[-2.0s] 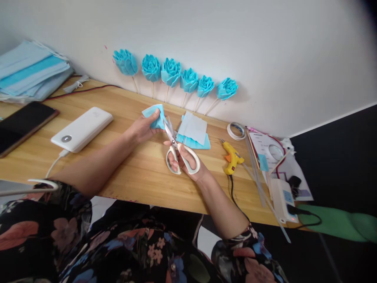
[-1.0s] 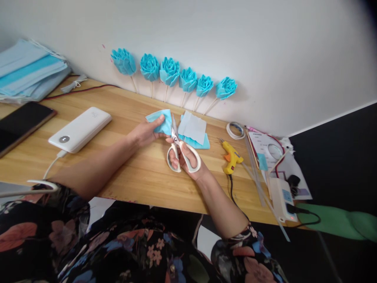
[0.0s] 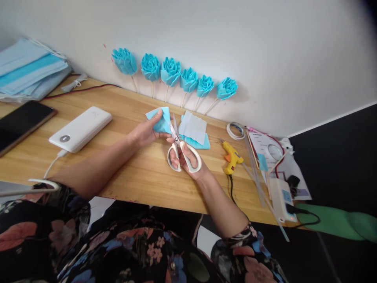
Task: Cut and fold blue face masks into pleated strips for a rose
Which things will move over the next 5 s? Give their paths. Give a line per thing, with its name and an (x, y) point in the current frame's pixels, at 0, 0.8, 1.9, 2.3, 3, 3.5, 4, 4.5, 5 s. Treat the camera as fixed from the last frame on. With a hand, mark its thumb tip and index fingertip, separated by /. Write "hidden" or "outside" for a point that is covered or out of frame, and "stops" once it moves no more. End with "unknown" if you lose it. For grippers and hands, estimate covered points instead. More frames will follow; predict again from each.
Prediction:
folded blue mask piece: (161, 119) (164, 120) (163, 120) (166, 124) (164, 122) (167, 125) (167, 125) (171, 129) (167, 127)
left hand: (163, 109)/(170, 117) (166, 112)/(174, 119) (167, 115)/(170, 119) (173, 125)/(172, 127) (167, 113)/(174, 119) (171, 124)/(170, 128) (172, 121)/(171, 126) (176, 126)/(175, 132) (172, 119)/(171, 127)
right hand: (183, 143)/(168, 141) (185, 141)/(169, 139) (184, 142)/(169, 141) (184, 142)/(169, 140) (183, 146)/(171, 140) (182, 155)/(171, 143) (181, 155)/(170, 143) (184, 153)/(171, 144) (185, 146)/(171, 141)

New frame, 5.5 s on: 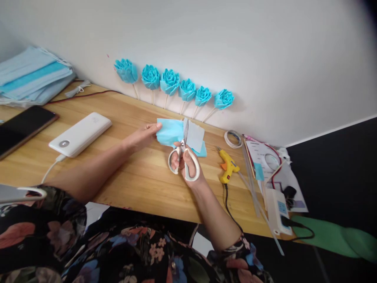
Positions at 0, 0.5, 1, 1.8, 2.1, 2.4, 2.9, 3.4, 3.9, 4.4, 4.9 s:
white-handled scissors: (183, 147) (180, 148) (174, 152) (177, 149) (169, 153) (160, 166) stops
folded blue mask piece: (170, 131) (168, 132) (164, 131) (167, 132) (144, 110) (150, 115) (154, 116) (155, 119) (157, 120) (158, 122) (159, 123)
left hand: (163, 124)/(170, 133) (169, 130)/(172, 128) (162, 129)/(166, 130) (167, 125)/(168, 128) (139, 103)/(141, 103) (142, 105)/(144, 106) (147, 108)/(147, 109) (149, 111)/(150, 110) (151, 112)/(152, 112) (152, 113)/(152, 113) (153, 114)/(154, 114)
right hand: (185, 151)/(174, 145) (179, 153)/(170, 146) (164, 158)/(166, 147) (181, 149)/(167, 147) (163, 163)/(162, 149) (162, 176)/(163, 159) (229, 184)/(235, 169) (218, 182)/(225, 171) (221, 185)/(223, 173) (219, 179)/(218, 170) (222, 172)/(222, 163)

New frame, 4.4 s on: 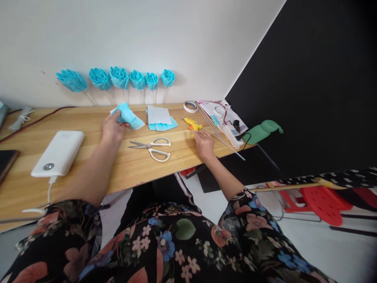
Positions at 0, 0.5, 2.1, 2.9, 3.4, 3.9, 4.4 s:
folded blue mask piece: (128, 116) (129, 117) (151, 126) (145, 118) (140, 111) (125, 107) (128, 109)
left hand: (119, 111)/(119, 110) (120, 111)/(121, 110) (151, 120)/(147, 126) (143, 112)/(142, 116) (135, 107)/(135, 113) (120, 104)/(121, 109) (123, 106)/(124, 111)
right hand: (194, 136)/(191, 131) (193, 130)/(191, 126) (151, 113)/(149, 105) (151, 115)/(147, 101) (147, 121)/(147, 116) (152, 143)/(151, 139) (159, 149)/(155, 141)

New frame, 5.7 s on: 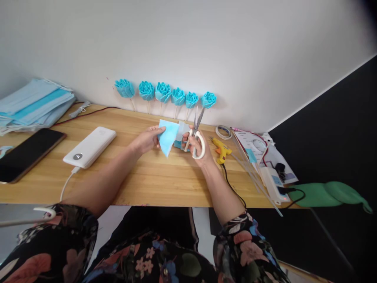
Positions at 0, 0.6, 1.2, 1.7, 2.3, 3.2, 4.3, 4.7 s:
white-handled scissors: (194, 133) (180, 146) (195, 135) (189, 135) (193, 134) (196, 135) (175, 145) (173, 147)
folded blue mask piece: (169, 136) (169, 148) (182, 146) (176, 139) (175, 138) (178, 149) (150, 121) (150, 121)
left hand: (168, 127)/(166, 134) (174, 138)/(175, 143) (176, 146)/(182, 137) unknown
right hand: (188, 137)/(190, 128) (183, 146)/(175, 135) (191, 132)/(188, 128) (179, 142)/(182, 131) (180, 140)/(185, 128) (183, 139)/(188, 131) (183, 143)/(167, 153) (181, 144)/(166, 156)

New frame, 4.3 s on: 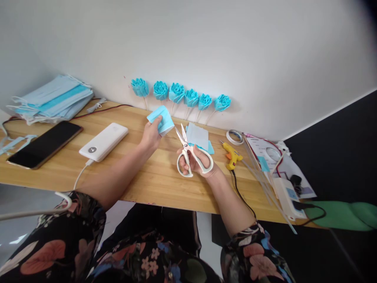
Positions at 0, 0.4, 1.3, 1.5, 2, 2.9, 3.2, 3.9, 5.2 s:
folded blue mask piece: (162, 120) (162, 120) (165, 121) (166, 121) (167, 121) (171, 122) (170, 122) (170, 120) (171, 125)

